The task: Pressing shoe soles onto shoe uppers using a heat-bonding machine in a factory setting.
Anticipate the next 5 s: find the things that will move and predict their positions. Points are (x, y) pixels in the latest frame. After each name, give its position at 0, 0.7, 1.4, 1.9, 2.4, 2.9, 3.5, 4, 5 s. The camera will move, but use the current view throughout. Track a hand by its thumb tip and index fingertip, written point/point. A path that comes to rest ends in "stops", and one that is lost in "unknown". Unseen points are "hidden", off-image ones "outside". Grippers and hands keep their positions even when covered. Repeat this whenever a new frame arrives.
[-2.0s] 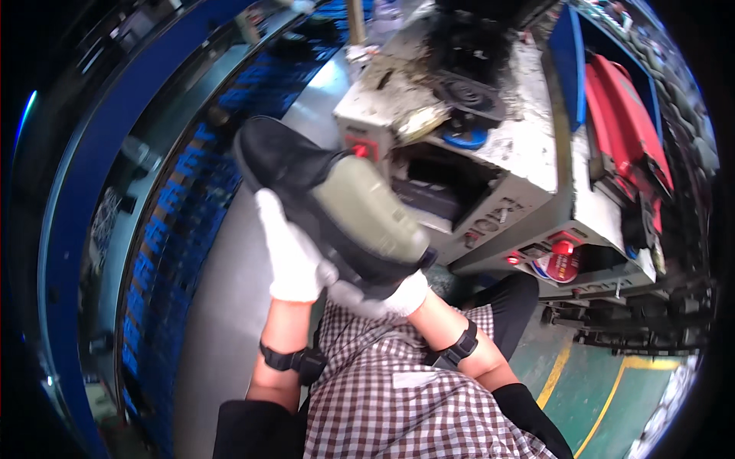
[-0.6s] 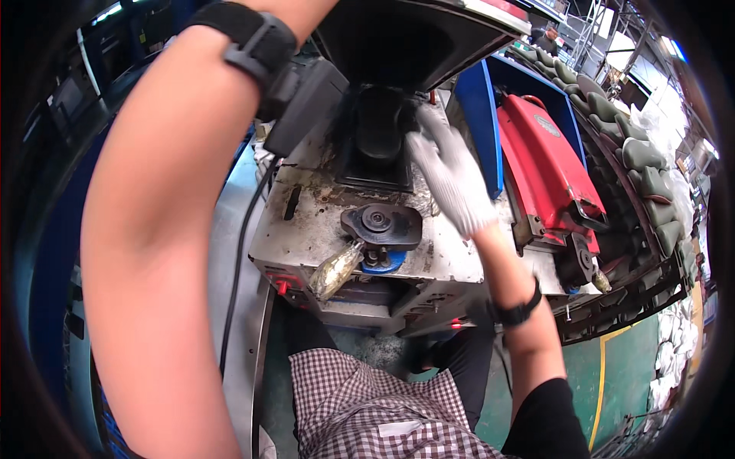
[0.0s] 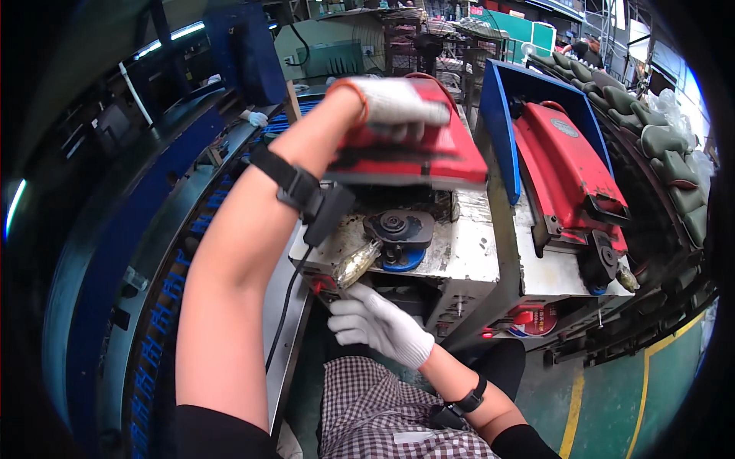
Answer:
red press lid with black handle: (408, 138) (403, 142) (411, 142) (411, 144) (402, 150) stops
locking lever with tape-wrapped handle: (357, 264) (432, 253) stops
locking lever with tape-wrapped handle: (626, 277) (626, 277) (618, 261) (621, 265) (622, 265) hidden hidden (623, 265) (623, 267)
left hand: (449, 119)/(414, 138) (423, 187)/(400, 193) (428, 187)/(400, 183) (439, 178)/(404, 177) (440, 179)/(406, 173) stops
right hand: (371, 296)/(341, 292) (462, 247)/(426, 244) (611, 236)/(613, 240) (616, 235)/(618, 239) (615, 233)/(622, 236) unknown

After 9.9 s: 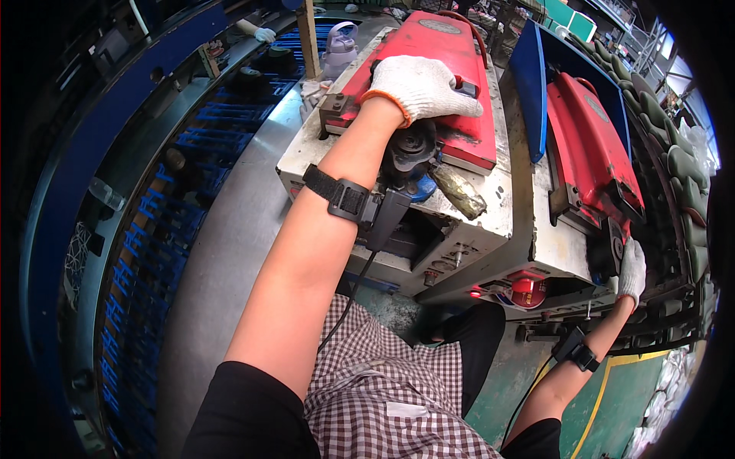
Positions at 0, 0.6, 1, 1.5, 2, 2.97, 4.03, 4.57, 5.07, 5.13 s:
black leather shoe on green last: hidden hidden hidden hidden hidden hidden (593, 164) (531, 217) (457, 230) (459, 230)
red press lid with black handle: (591, 148) (591, 148) (591, 148) (591, 148) (591, 148) (591, 148) (653, 112) (629, 114) stops
locking lever with tape-wrapped handle: (626, 271) (626, 271) (627, 271) (628, 275) (629, 279) (615, 280) (604, 282) stops

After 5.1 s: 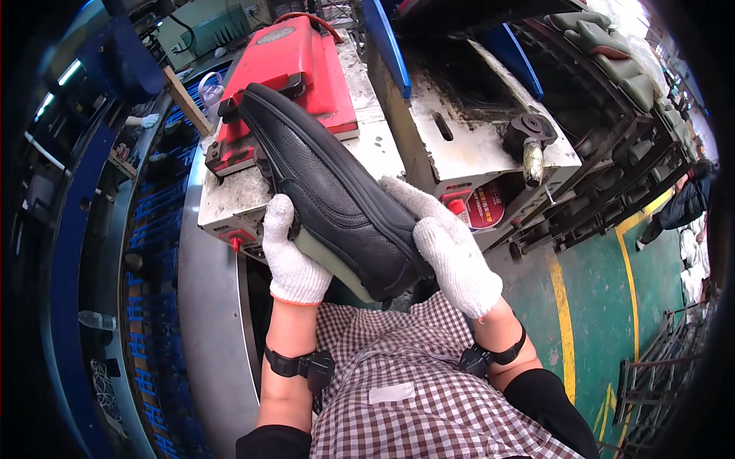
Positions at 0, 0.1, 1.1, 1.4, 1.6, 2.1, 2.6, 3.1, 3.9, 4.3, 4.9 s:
black leather shoe on green last: (333, 197) (333, 197) (509, 232) (493, 230) (458, 223) (457, 230) (486, 225) (450, 212) (432, 201) (431, 201) (269, 250)
left hand: (269, 199)/(306, 168) (275, 198)/(308, 167) (364, 217)/(393, 194) (352, 220)/(379, 196) (385, 221)/(404, 199) (396, 235)/(420, 205) (388, 181)/(424, 167) (406, 216)/(426, 200) (384, 207)/(415, 180) (385, 208)/(418, 180) (288, 293)/(281, 251)
right hand: (414, 222)/(390, 186) (417, 223)/(393, 185) (455, 271)/(441, 208) (438, 263)/(426, 214) (466, 259)/(465, 211) (475, 263)/(468, 214) (499, 238)/(447, 232) (513, 241)/(454, 209) (480, 265)/(483, 234) (456, 287)/(458, 264) (497, 232)/(487, 215)

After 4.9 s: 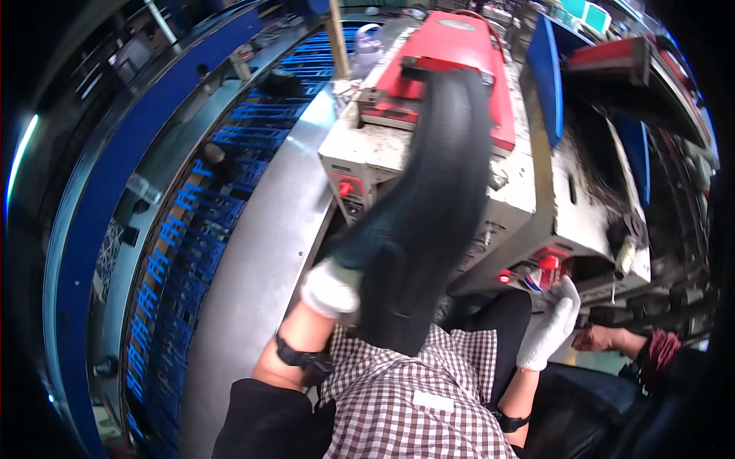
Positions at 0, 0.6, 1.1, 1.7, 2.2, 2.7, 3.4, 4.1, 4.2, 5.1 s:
black leather shoe on green last: (423, 212) (257, 111) (252, 111) (252, 111) hidden hidden hidden hidden hidden hidden
black leather shoe on green last: (225, 164) (225, 164) (216, 167) (248, 182) (525, 227) (551, 238) (540, 241) (541, 238) (540, 238) (528, 218)
left hand: (385, 261)/(396, 218) (267, 103)/(263, 107) (217, 149)/(198, 151) (242, 213)/(255, 187) (508, 256)/(520, 216) (542, 244)/(555, 232) (533, 238)/(544, 235) (530, 206)/(541, 206) (527, 206)/(539, 206) (517, 247)/(525, 216)
right hand: (569, 297)/(565, 279) (553, 276)/(550, 268) (526, 260)/(522, 254) (457, 258)/(446, 251) (560, 316)/(540, 251) (565, 299)/(569, 264) (569, 295)/(558, 260) (545, 289)/(519, 268) (547, 291)/(523, 270) (556, 281)/(555, 241)

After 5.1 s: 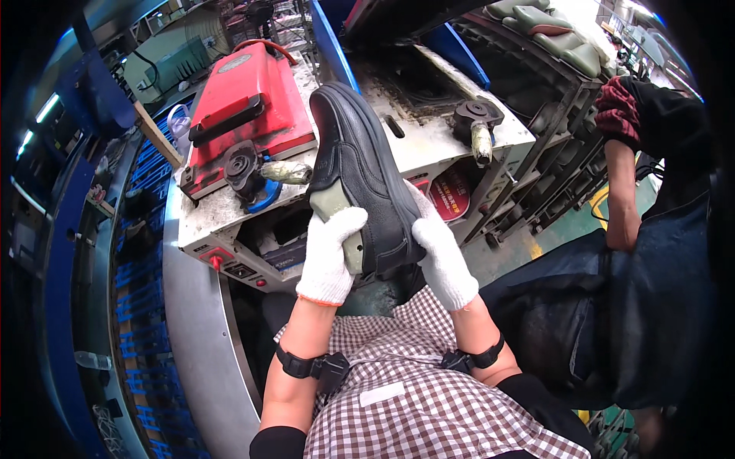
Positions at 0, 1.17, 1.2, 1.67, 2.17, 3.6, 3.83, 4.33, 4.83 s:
black leather shoe on green last: (362, 181) (383, 180) (384, 181) (394, 177) (392, 174) (249, 219) (109, 261) (132, 281) (125, 265)
left hand: (357, 213)/(355, 182) (375, 213)/(380, 193) (377, 211)/(382, 193) (358, 196)/(374, 180) (357, 205)/(368, 186) (233, 301)/(289, 219) (137, 335)/(162, 279) (132, 280)/(137, 284) (136, 258)/(114, 261)
right hand: (412, 214)/(398, 182) (446, 205)/(420, 173) (441, 205)/(419, 174) (423, 224)/(425, 176) (453, 228)/(441, 187) (454, 235)/(441, 207) (448, 220)/(428, 195) (457, 181)/(450, 158) (410, 165)/(414, 150)

